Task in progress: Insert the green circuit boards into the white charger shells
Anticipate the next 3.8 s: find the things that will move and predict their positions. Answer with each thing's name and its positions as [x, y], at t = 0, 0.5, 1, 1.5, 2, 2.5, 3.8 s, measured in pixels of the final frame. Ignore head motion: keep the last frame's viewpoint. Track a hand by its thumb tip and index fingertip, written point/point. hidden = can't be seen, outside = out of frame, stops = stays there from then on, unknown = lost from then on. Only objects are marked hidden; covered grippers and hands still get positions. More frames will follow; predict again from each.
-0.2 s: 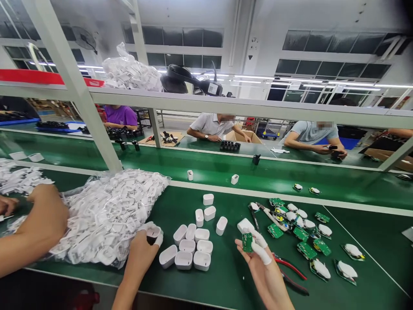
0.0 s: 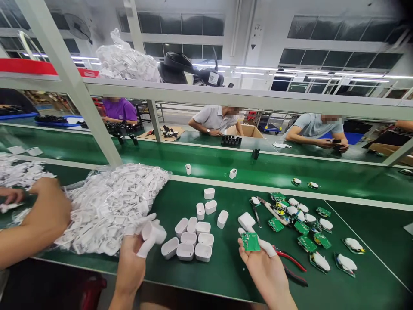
green circuit board: [251, 242] [258, 260] [234, 258] [221, 268] [231, 274] [216, 295] [206, 304]
white charger shell: [154, 232] [196, 279] [195, 273] [208, 265] [220, 284] [216, 296] [214, 305]
left hand: [158, 230]/[153, 217] [192, 301]/[182, 251] [203, 277]/[200, 256] [210, 274]/[209, 246] [216, 308]/[207, 261] outside/[208, 265] outside/[206, 266]
right hand: [258, 236]/[255, 230] [258, 251]/[254, 243] [243, 253]/[235, 245] [230, 264]/[231, 247] [238, 285]/[243, 256] outside/[229, 275] outside/[195, 288]

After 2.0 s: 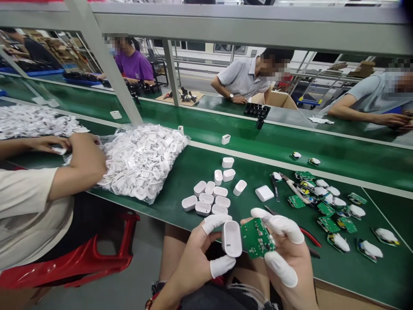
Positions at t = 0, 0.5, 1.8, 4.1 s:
green circuit board: [257, 238] [241, 253] [231, 259] [180, 191]
white charger shell: [232, 239] [227, 246] [225, 252] [186, 199]
left hand: [232, 258]/[225, 220] [235, 271]/[226, 224] [234, 286]/[225, 224] [184, 199]/[166, 177]
right hand: [265, 249]/[270, 224] [244, 277]/[259, 239] [224, 270]/[220, 243] unknown

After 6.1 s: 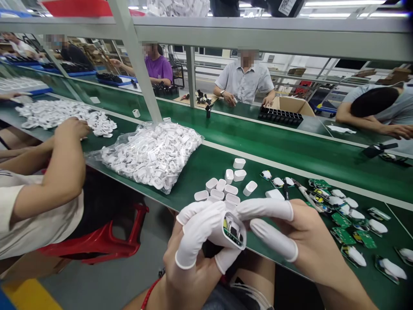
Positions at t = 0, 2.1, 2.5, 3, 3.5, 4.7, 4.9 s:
white charger shell: [229, 230] [218, 135] [208, 133] stops
white charger shell: [239, 164] [239, 164] [239, 164] [242, 154] [239, 192] [228, 216] [229, 220]
green circuit board: [267, 175] [267, 175] [267, 175] [267, 175] [263, 172] [260, 197] [263, 202]
left hand: [228, 228]/[224, 219] [232, 131]/[228, 129] [239, 147]/[238, 146] [247, 156]/[249, 154] [241, 193]/[254, 169] [229, 211]/[238, 209] [235, 220]/[244, 212]
right hand: [247, 223]/[236, 223] [278, 186]/[277, 181] [275, 195]/[273, 190] [282, 182]/[282, 177] [261, 172]/[263, 169] [270, 205]/[259, 175] [271, 209]/[261, 176]

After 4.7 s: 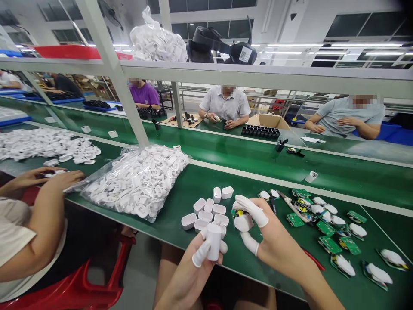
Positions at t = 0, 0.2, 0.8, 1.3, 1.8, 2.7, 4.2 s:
white charger shell: [214, 242] [214, 247] [229, 261] [227, 262] [227, 264] [224, 268] [221, 252]
green circuit board: [242, 219] [244, 223] [256, 269] [238, 266] [234, 266] [229, 269] [220, 251]
left hand: [210, 238]/[221, 234] [215, 249]/[226, 238] [229, 288]/[226, 236] [234, 283]/[230, 237] [233, 286]/[230, 237] [230, 288]/[227, 238] [228, 277]/[225, 233]
right hand: [250, 226]/[233, 199] [251, 231]/[235, 200] [271, 285]/[266, 242] [243, 278]/[246, 249] [237, 281]/[238, 252] [233, 274]/[225, 266] [242, 253]/[233, 223]

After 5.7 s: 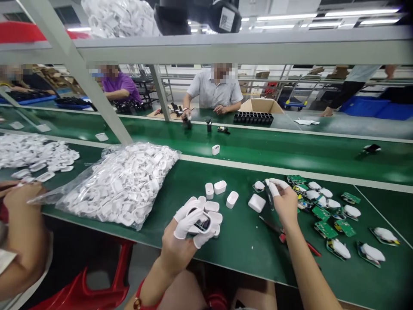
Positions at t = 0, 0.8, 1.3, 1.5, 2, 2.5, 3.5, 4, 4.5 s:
white charger shell: [201, 222] [226, 147] [216, 146] stops
green circuit board: [203, 222] [226, 145] [216, 144] stops
white charger shell: [220, 187] [220, 187] [220, 187] [220, 185] [230, 191] [205, 264] [218, 265] [224, 280] [207, 253]
green circuit board: [259, 186] hidden hidden hidden hidden [260, 207] [257, 221] [268, 282] [253, 286]
left hand: [206, 225]/[203, 214] [233, 146]/[230, 144] [227, 161]/[224, 159] [225, 184]/[224, 179] [232, 199]/[235, 182] [194, 261]/[200, 244] [222, 302]/[217, 244] outside/[222, 252] [221, 260]/[211, 232]
right hand: [269, 182]/[267, 182] [263, 189]/[258, 186] [259, 187]/[258, 188] [260, 186]/[263, 183] [251, 182]/[254, 180] [256, 213]/[262, 188] [274, 224]/[261, 218] outside/[280, 244] [273, 299]/[264, 245]

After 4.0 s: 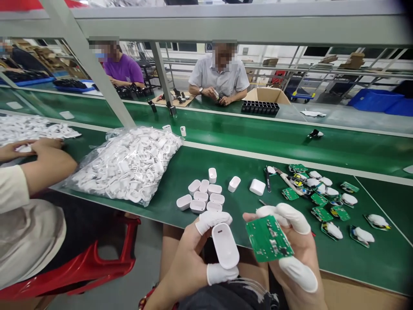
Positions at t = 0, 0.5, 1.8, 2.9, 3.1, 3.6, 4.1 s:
white charger shell: [225, 245] [210, 224] [229, 251] [235, 259] [236, 269] [239, 277] [232, 260]
green circuit board: [268, 239] [254, 244] [239, 262] [235, 259] [237, 268] [242, 275] [238, 258]
left hand: [233, 270]/[224, 221] [224, 227]/[215, 206] [242, 285]/[237, 228] [237, 303]/[232, 235] outside/[235, 241] outside/[244, 248] [235, 303]/[226, 226]
right hand: [284, 258]/[281, 208] [273, 251]/[265, 212] [244, 275]/[242, 255] [228, 284]/[227, 237] [228, 300]/[231, 246] [250, 248]/[229, 239] [232, 289]/[230, 228]

